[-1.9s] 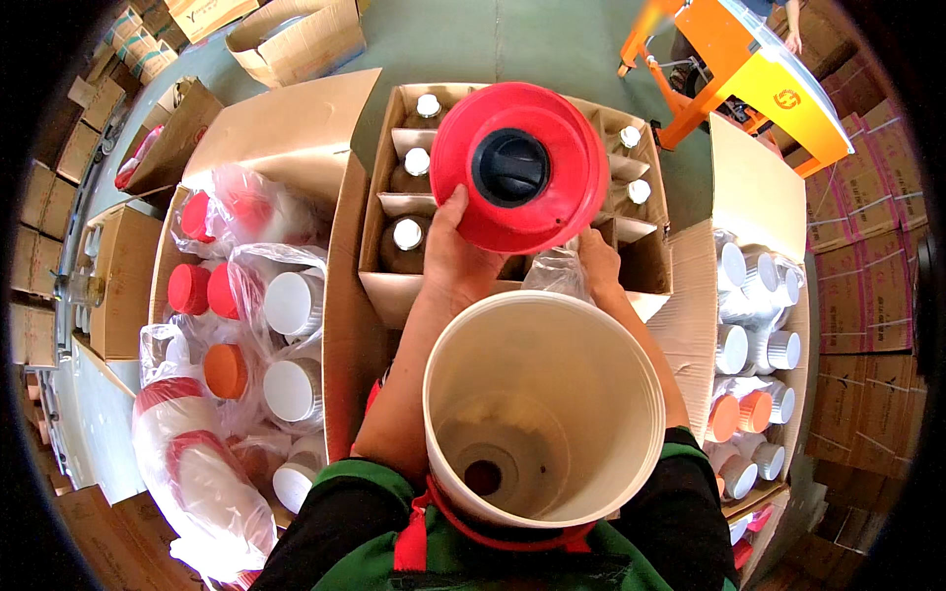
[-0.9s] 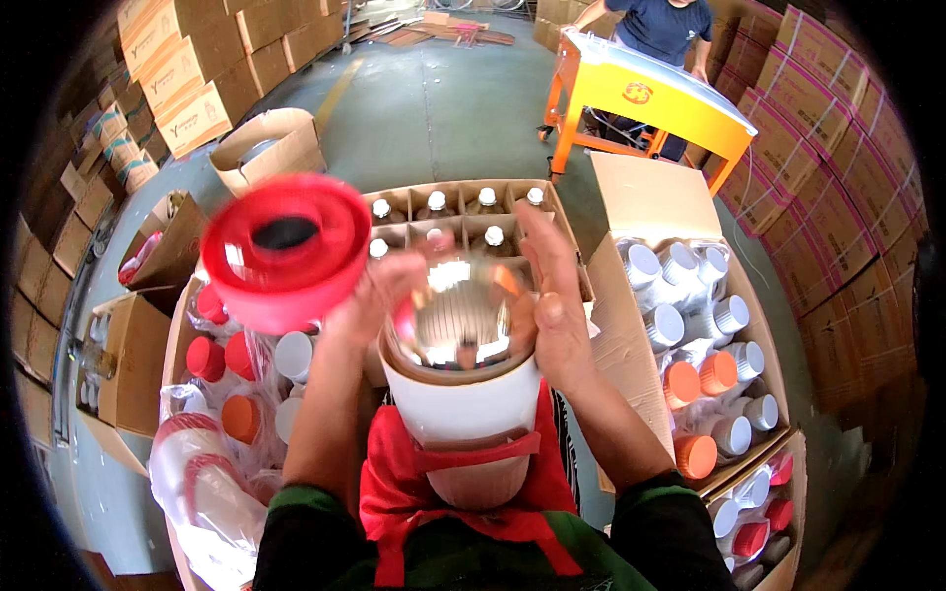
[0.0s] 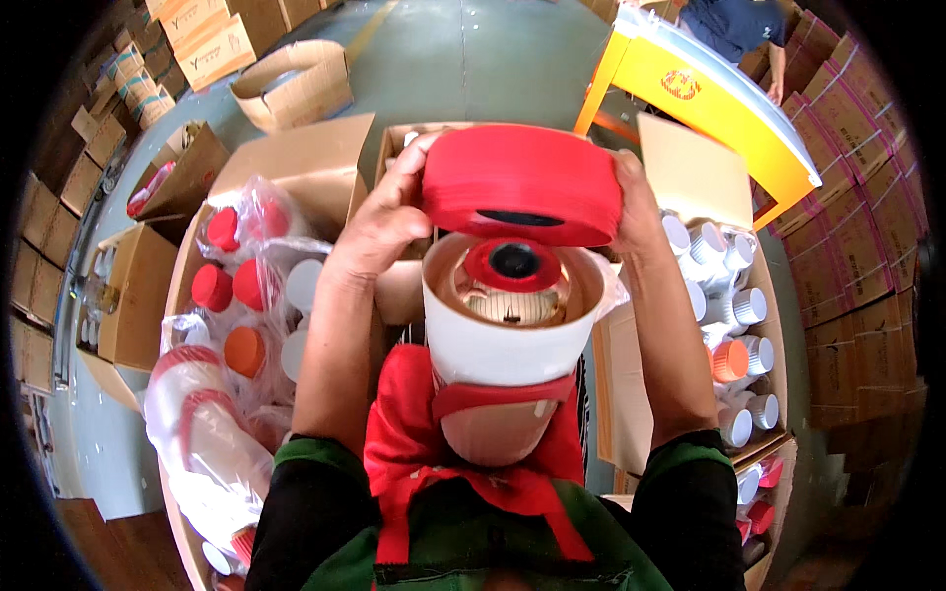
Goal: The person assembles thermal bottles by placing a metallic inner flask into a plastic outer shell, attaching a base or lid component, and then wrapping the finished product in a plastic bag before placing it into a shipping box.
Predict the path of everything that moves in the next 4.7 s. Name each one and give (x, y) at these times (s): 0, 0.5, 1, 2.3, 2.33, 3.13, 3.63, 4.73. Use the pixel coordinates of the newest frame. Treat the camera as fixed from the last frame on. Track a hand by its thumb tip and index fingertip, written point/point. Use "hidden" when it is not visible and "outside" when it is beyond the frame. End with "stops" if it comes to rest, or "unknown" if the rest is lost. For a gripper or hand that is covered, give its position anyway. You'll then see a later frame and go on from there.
white thermos shell with red trim: (506, 358) (511, 360) (503, 374) (495, 366) (488, 366) (499, 362) (514, 425) (495, 425)
red round thermos base: (520, 185) (527, 247) (515, 267) (514, 252) (499, 254) (499, 250) (451, 332) (495, 307)
clear plastic bag: (609, 288) hidden hidden hidden hidden hidden (564, 254) (495, 146)
left hand: (436, 191)/(455, 137) (469, 213)/(491, 204) (433, 216)/(489, 231) (484, 272)/(489, 242) (451, 261)/(468, 241) (542, 297)/(535, 253) (481, 174)/(491, 178) (461, 174)/(466, 181)
right hand: (614, 145)/(552, 152) (609, 271)/(566, 224) (572, 332)/(552, 265) (613, 206)/(540, 212) (609, 222)/(538, 226) (592, 162)/(533, 173) (625, 262)/(567, 310) (523, 191)/(528, 192)

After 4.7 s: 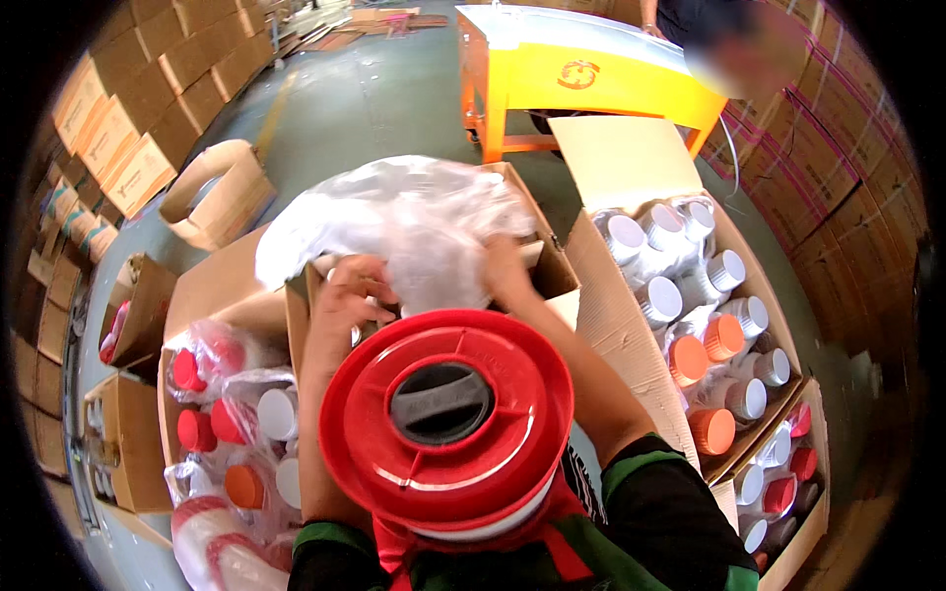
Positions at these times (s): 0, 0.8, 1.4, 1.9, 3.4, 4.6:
white thermos shell with red trim: (480, 529) (472, 466) (479, 346) (735, 283) (675, 317) (675, 317)
red round thermos base: (445, 414) (417, 369) (519, 188) hidden hidden hidden
clear plastic bag: (402, 222) (320, 378) (455, 299) (715, 279) (659, 323) (659, 323)
red ribbed cup cap: hidden hidden (515, 511) hidden (704, 294) (696, 303)
white thermos shell with grey trim: hidden hidden hidden hidden (667, 353) (652, 324)
clear plastic bag: hidden hidden hidden hidden (663, 348) (647, 315)
left hand: (362, 287)/(372, 288) (428, 565)/(450, 547) (410, 328)/(445, 313) (561, 518)/(569, 492) (596, 446)/(606, 430) (489, 482)/(485, 476)
right hand: (448, 257)/(456, 253) (481, 387)/(465, 358) (542, 429)/(547, 373) (707, 315)/(710, 314) (698, 307)/(723, 281) (647, 317)/(657, 307)

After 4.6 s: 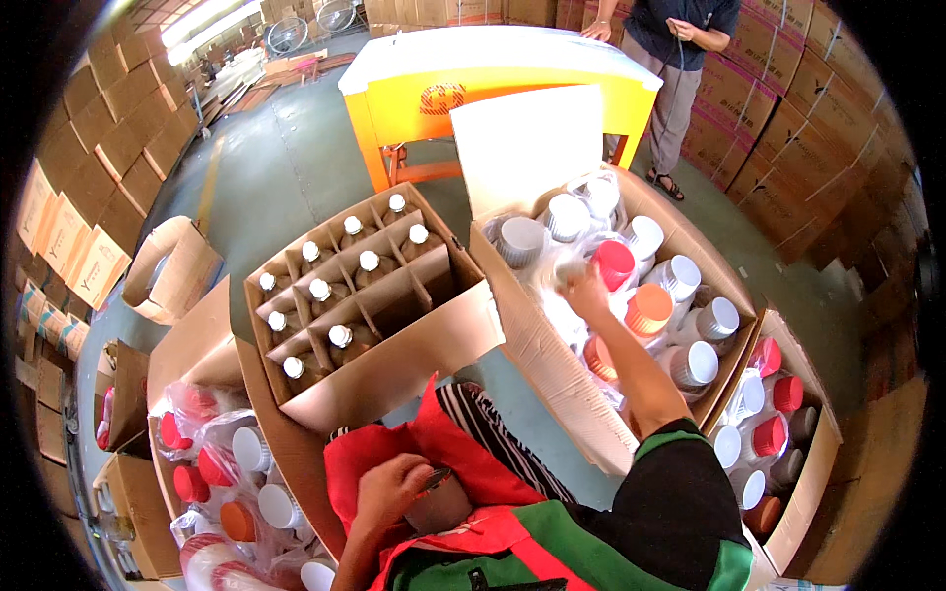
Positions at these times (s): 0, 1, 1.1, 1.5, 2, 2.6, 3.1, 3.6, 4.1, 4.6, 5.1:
white thermos shell with grey trim: (562, 295) (349, 399) (342, 400) (344, 421) (436, 458) (392, 431) (403, 442) (413, 472) (435, 481) (420, 454) (410, 440)
grey round thermos base: hidden (257, 335) (262, 336) (235, 395) (412, 378) (324, 351) (317, 350) (317, 352) (315, 347) (305, 322) (291, 279)
clear plastic bag: (556, 288) (155, 334) (115, 340) (260, 259) (329, 259) (337, 407) (358, 508) stops
grey ribbed cup cap: (573, 275) (444, 508) (444, 508) (444, 508) hidden hidden hidden hidden hidden hidden hidden
right hand: (555, 290)/(565, 278) (415, 378)/(394, 369) (416, 384)/(390, 373) (402, 421)/(375, 381) (551, 405)/(459, 306) (334, 318)/(356, 327) (342, 291)/(335, 310) (344, 424)/(309, 346) (383, 346)/(348, 297) (326, 245)/(317, 264) (313, 248)/(317, 245)

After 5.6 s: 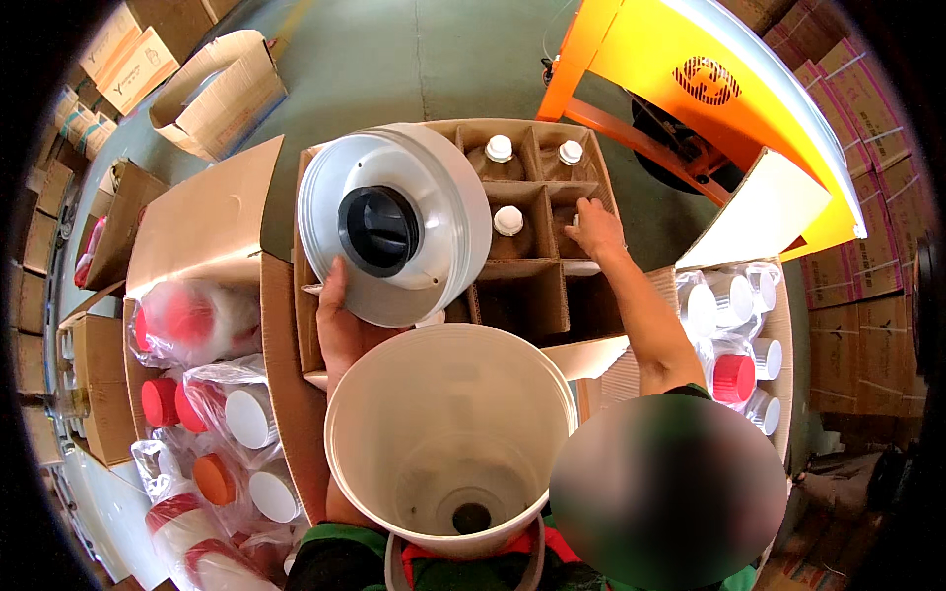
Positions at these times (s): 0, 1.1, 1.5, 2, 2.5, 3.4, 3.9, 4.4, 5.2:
white thermos shell with grey trim: (451, 440) (451, 440) (451, 440) (451, 440) (508, 490) (468, 488) (477, 506) (504, 505) (527, 561)
grey round thermos base: (393, 225) hidden (162, 451) (536, 514) (554, 493) (496, 481) (502, 478) (535, 478) (677, 546)
silver inner flask: (576, 228) outside outside outside hidden hidden hidden hidden hidden
right hand: (569, 230)/(583, 213) outside outside/(499, 540) outside outside outside outside/(578, 576) outside/(622, 573) (777, 569)/outside

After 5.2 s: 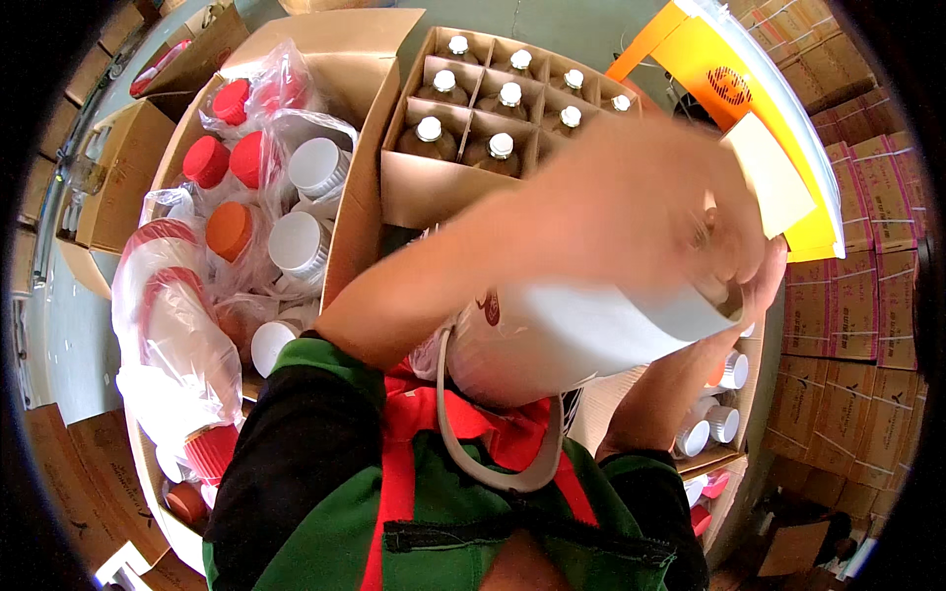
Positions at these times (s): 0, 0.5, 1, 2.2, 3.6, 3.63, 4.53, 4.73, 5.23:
white thermos shell with grey trim: (540, 343) (542, 324) (529, 319) (505, 291) (277, 114) (279, 112) (328, 122) (337, 124) (337, 124)
grey round thermos base: (695, 273) (660, 277) (630, 267) (558, 174) hidden hidden hidden hidden hidden
clear plastic bag: (429, 352) (504, 98) (604, 103) (474, 235) (295, 147) (297, 145) (329, 131) (336, 128) (336, 128)
grey ribbed cup cap: hidden hidden hidden hidden (457, 339) (458, 342) (325, 75) (341, 95) (344, 94)
left hand: (741, 265)/(731, 245) (486, 42)/(498, 41) (605, 118)/(590, 86) (415, 371)/(417, 327) (205, 110)/(226, 99) (216, 116)/(238, 106) (375, 85)/(339, 57) (360, 104)/(352, 88) (263, 165)/(237, 131)
right hand: (782, 242)/(746, 286) (783, 304)/(743, 339) (646, 99)/(634, 89) (609, 253)/(599, 236) (423, 283)/(430, 292) (437, 310)/(446, 312) (530, 261)/(529, 237) (538, 278)/(538, 273) (528, 268)/(532, 266)

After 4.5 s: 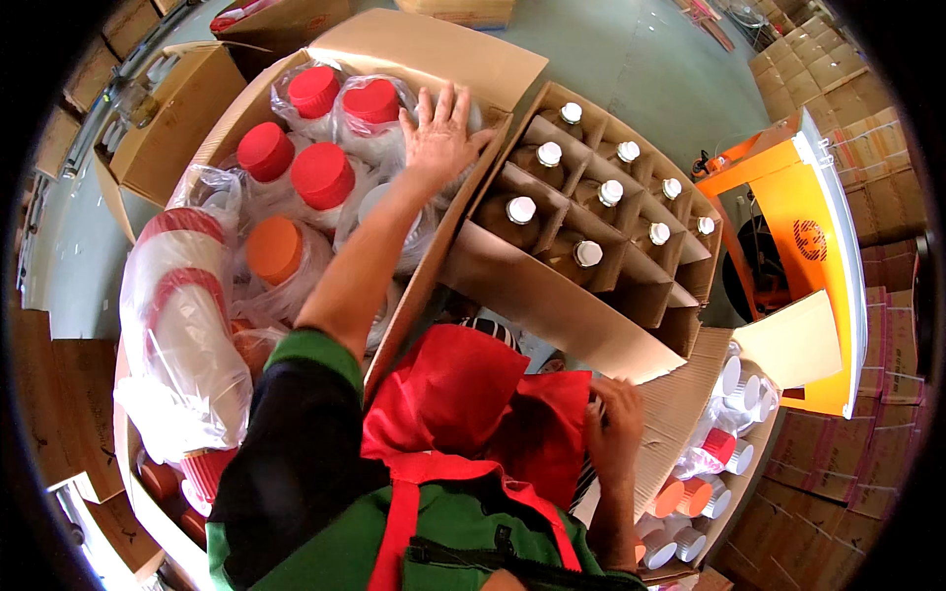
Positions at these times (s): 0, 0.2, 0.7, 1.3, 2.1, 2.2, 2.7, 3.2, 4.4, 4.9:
grey ribbed cup cap: (446, 115) (450, 132) stops
white thermos shell with red trim: (333, 207) (333, 207) (334, 205) (638, 538) (577, 523) (582, 537) (556, 438) (546, 459) (638, 398) (660, 340)
red round thermos base: hidden hidden hidden hidden (675, 480) (679, 499) (655, 369) (710, 494) (719, 291) (678, 211)
clear plastic bag: (337, 219) (336, 218) (334, 217) hidden (682, 470) (668, 502) (670, 347) (514, 218) (713, 195) (713, 195)
left hand: (493, 141)/(464, 91) (464, 146)/(459, 123) (341, 179)/(324, 130) unknown
right hand: (592, 406)/(600, 383) (589, 411)/(590, 405) (583, 397)/(586, 395) (652, 309)/(615, 278) (741, 480)/(720, 465) (747, 477)/(728, 456) (676, 401)/(647, 373) (724, 521)/(720, 487) (763, 391)/(728, 331) (705, 236)/(705, 225)

